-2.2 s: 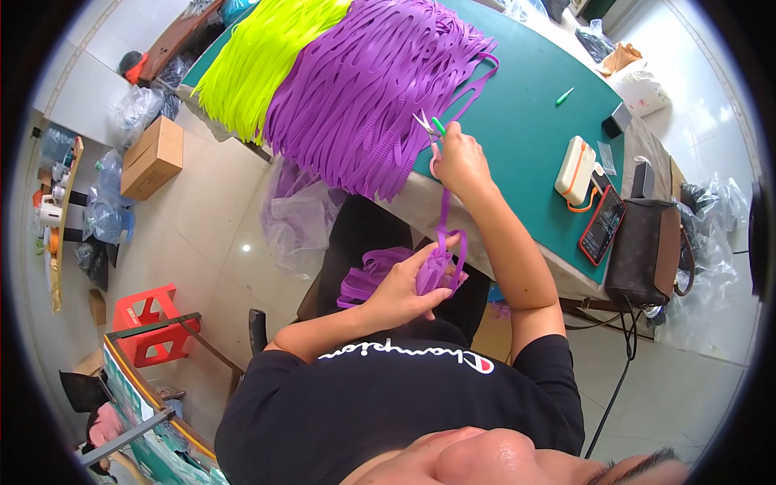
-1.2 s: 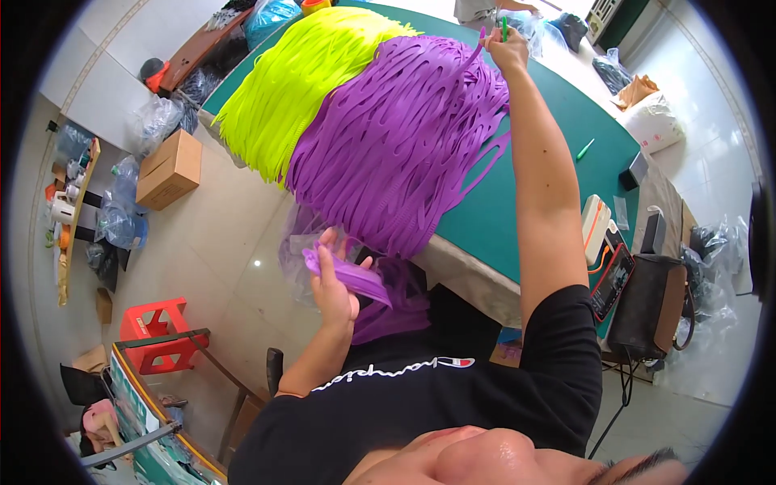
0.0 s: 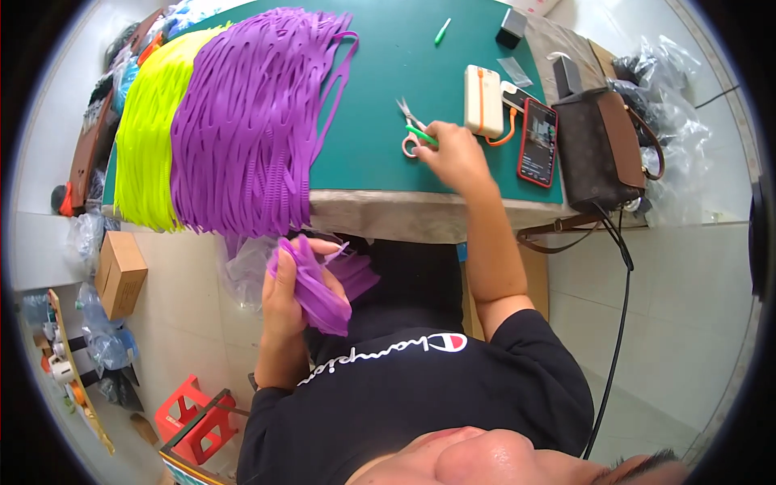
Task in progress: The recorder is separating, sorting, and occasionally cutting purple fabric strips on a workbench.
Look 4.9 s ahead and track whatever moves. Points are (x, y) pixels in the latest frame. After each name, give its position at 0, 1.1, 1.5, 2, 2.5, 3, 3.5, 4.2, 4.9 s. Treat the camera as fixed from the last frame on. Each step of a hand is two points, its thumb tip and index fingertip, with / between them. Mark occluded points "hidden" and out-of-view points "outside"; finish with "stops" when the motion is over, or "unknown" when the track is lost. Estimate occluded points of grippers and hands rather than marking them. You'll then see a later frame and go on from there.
green-handled pick tool: (422, 135) (437, 241) (394, 253) (428, 222) (432, 216) (444, 264) (437, 268) (550, 246) (423, 310)
bunched sheet of purple straps: (315, 289) (371, 256) (332, 286) (363, 261) (358, 281) (345, 281) (342, 282) (350, 269) (329, 272)
left hand: (278, 253)/(330, 244) (370, 274)/(368, 244) (308, 289)/(308, 262) (321, 256)/(353, 244) (369, 277)/(366, 260) (364, 276)/(356, 259) (361, 277)/(357, 261) (338, 271)/(335, 260) (338, 268)/(339, 260)
right hand: (409, 158)/(421, 150) (414, 250)/(409, 251) (385, 279)/(381, 265) (398, 237)/(400, 231) (429, 238)/(421, 248) (420, 269)/(407, 270) (404, 272)/(398, 263) (524, 207)/(525, 188) (380, 294)/(377, 288)

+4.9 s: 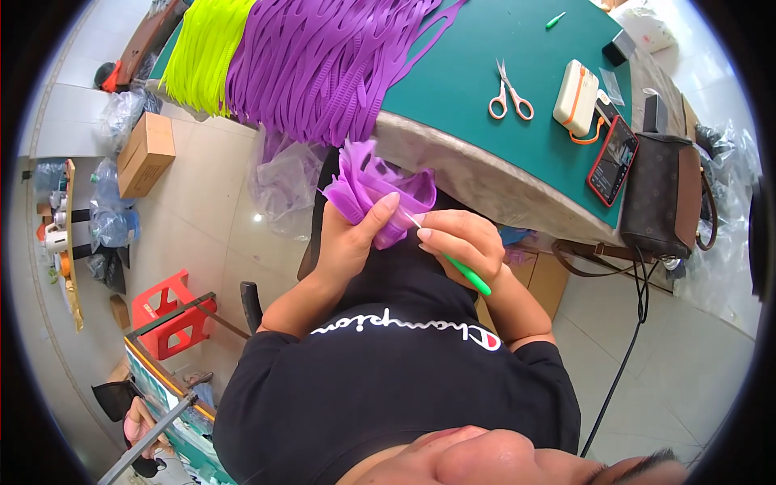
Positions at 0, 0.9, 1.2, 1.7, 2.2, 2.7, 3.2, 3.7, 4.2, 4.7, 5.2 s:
green-handled pick tool: (463, 272) (509, 220) (497, 216) (641, 255) (643, 217) (640, 163) (624, 90) (659, 110) hidden hidden hidden
bunched sheet of purple straps: (378, 196) (384, 196) (396, 204) (356, 197) (295, 199) (355, 249) (457, 208) (455, 206) (383, 191) (351, 182) (353, 192)
purple slotted strap: hidden hidden hidden (530, 230) (545, 149) (538, 198) (542, 235) (562, 236) (571, 201) (565, 177) (559, 188)
left hand: (391, 195)/(393, 189) (399, 196)/(400, 205) (413, 218)/(407, 211) (316, 169)/(310, 158) (215, 191)/(209, 181) (313, 262)/(355, 247) (487, 213)/(493, 207) (483, 226)/(483, 220) (340, 142)/(341, 146) (220, 193)/(219, 188) (236, 171)/(231, 164)
right hand: (424, 239)/(426, 229) (456, 212)/(453, 208) (441, 220)/(470, 214) (650, 238)/(639, 240) (732, 174)/(728, 168) (709, 130)/(700, 139) (679, 142)/(675, 150) (703, 164)/(690, 177) (738, 232)/(731, 229) (749, 210)/(746, 210) (743, 178)/(735, 173)

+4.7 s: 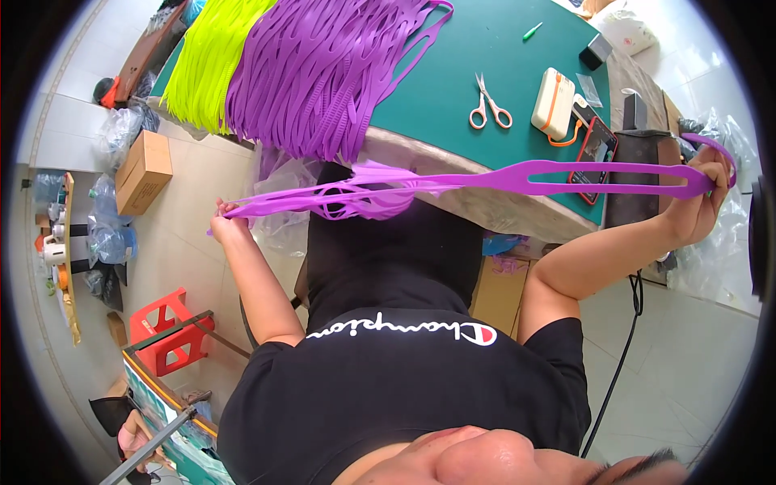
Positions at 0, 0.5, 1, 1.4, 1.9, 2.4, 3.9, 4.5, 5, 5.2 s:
small pink-handled scissors: (485, 96) (485, 96) (485, 96) (485, 96) (485, 96) (485, 96) (480, 92) (488, 99) (493, 136) (452, 202)
green-handled pick tool: hidden hidden hidden hidden hidden hidden (489, 125) (491, 122) (501, 160) (468, 220)
bunched sheet of purple straps: (346, 198) (347, 205) (422, 208) (444, 198) (456, 206) (444, 208) (428, 238) (429, 258) (419, 259) (416, 254)
purple slotted strap: (546, 178) (529, 180) (521, 162) (557, 160) (575, 158) (557, 134) (458, 268) (459, 267) (454, 262) (452, 261)
left hand: (219, 208)/(219, 203) (236, 184)/(232, 178) (436, 216)/(428, 201) (465, 212)/(455, 186) (467, 215)/(461, 204) (445, 205)/(458, 214) (433, 242)/(445, 229) (439, 243)/(451, 244) (425, 238)/(423, 245) (419, 231)/(420, 236)
right hand: (730, 185)/(727, 185) (705, 142)/(697, 140) unknown

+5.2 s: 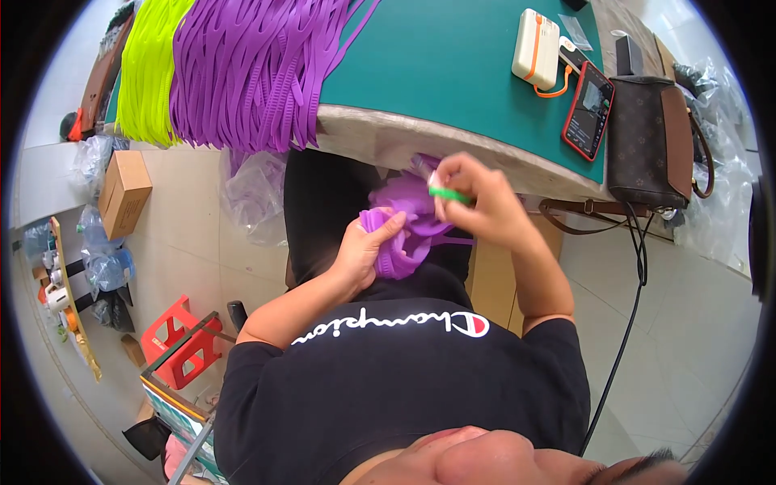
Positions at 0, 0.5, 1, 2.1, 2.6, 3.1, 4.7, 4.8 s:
small pink-handled scissors: (429, 176) (445, 241) (446, 254) (446, 249) (464, 191) (505, 179) hidden hidden
green-handled pick tool: (450, 195) (468, 254) (467, 262) (465, 259) (465, 208) (511, 190) hidden hidden
bunched sheet of purple straps: (398, 236) (405, 233) (405, 233) (404, 232) (407, 232) (376, 241) (320, 185) (319, 182)
purple slotted strap: (439, 239) (436, 248) (433, 249) (436, 249) (430, 230) (446, 196) (271, 15) (268, 14)
left hand: (398, 212)/(400, 215) (417, 226)/(413, 216) (418, 232)/(410, 212) (421, 239)/(409, 209) (420, 245)/(412, 207) (347, 249)/(406, 210) (265, 134)/(277, 117) (259, 131)/(267, 115)
right hand: (448, 199)/(444, 179) (459, 266)/(450, 254) (455, 278)/(445, 266) (452, 282)/(444, 268) (431, 226)/(441, 210) (491, 189)/(497, 186) outside outside

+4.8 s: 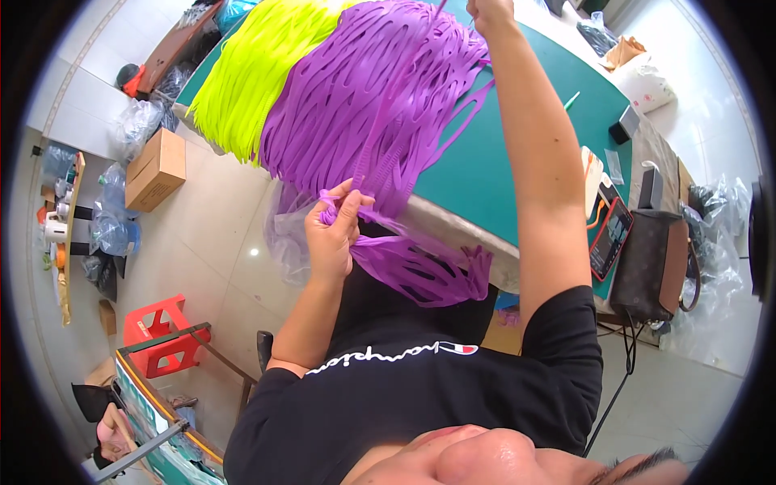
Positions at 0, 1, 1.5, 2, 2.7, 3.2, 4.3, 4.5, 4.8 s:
green-handled pick tool: hidden (537, 149) (473, 297) (466, 293) (528, 289) (511, 309) (582, 336) (547, 275) (488, 350)
bunched sheet of purple straps: (400, 261) (415, 306) (426, 284) (430, 287) (433, 280) (430, 285) (446, 288) (434, 287) (419, 282)
left hand: (362, 200)/(369, 186) (369, 284)/(421, 301) (410, 256)/(449, 243) (445, 295)/(448, 284) (445, 287)/(443, 261) (448, 289)/(452, 278) (413, 280)/(417, 269) (428, 288)/(429, 289) (434, 280)/(433, 285)
right hand: outside (518, 160)/(537, 161) (454, 299)/(458, 295) (453, 299)/(456, 295) (512, 288)/(493, 296) (487, 301)/(482, 292) (583, 297)/(592, 288) (527, 271)/(525, 263) (457, 317)/(466, 314)

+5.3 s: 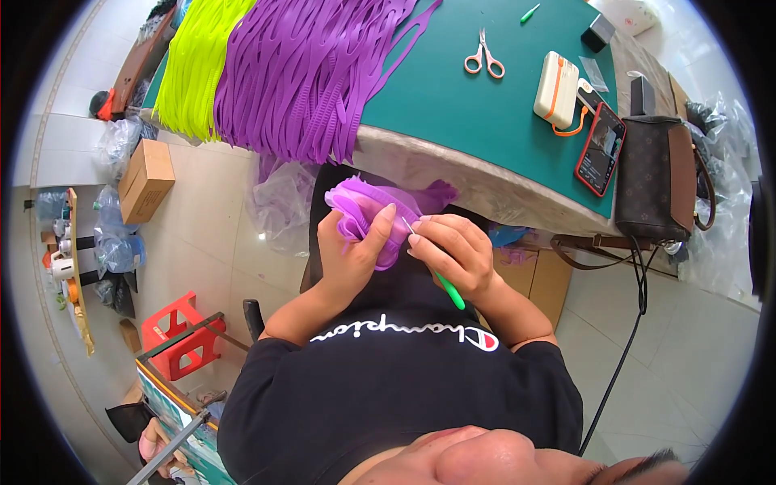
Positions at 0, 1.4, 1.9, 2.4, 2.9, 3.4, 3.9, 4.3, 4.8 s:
green-handled pick tool: (449, 289) hidden hidden (489, 23) (574, 29) hidden hidden hidden (650, 158)
bunched sheet of purple straps: (371, 216) (319, 220) (274, 208) (355, 238) (396, 237) (342, 205) (303, 222) (321, 218) (403, 243)
purple slotted strap: hidden (512, 182) (508, 135) (455, 194) (480, 212) (529, 207) (493, 209) (458, 200) (486, 284)
left hand: (391, 209)/(388, 213) (244, 203)/(237, 188) (172, 224)/(174, 214) (347, 225)/(355, 182) (415, 215)/(420, 201) (253, 185)/(259, 177) (205, 237)/(204, 225) (251, 219)/(287, 218) (450, 221)/(438, 257)
right hand: (415, 247)/(418, 238) (686, 184)/(672, 187) (708, 133)/(705, 130) (588, 68)/(579, 82) (664, 97)/(654, 104) (740, 228)/(728, 232) (709, 204)/(701, 208) (627, 158)/(621, 158) (695, 241)/(663, 229)

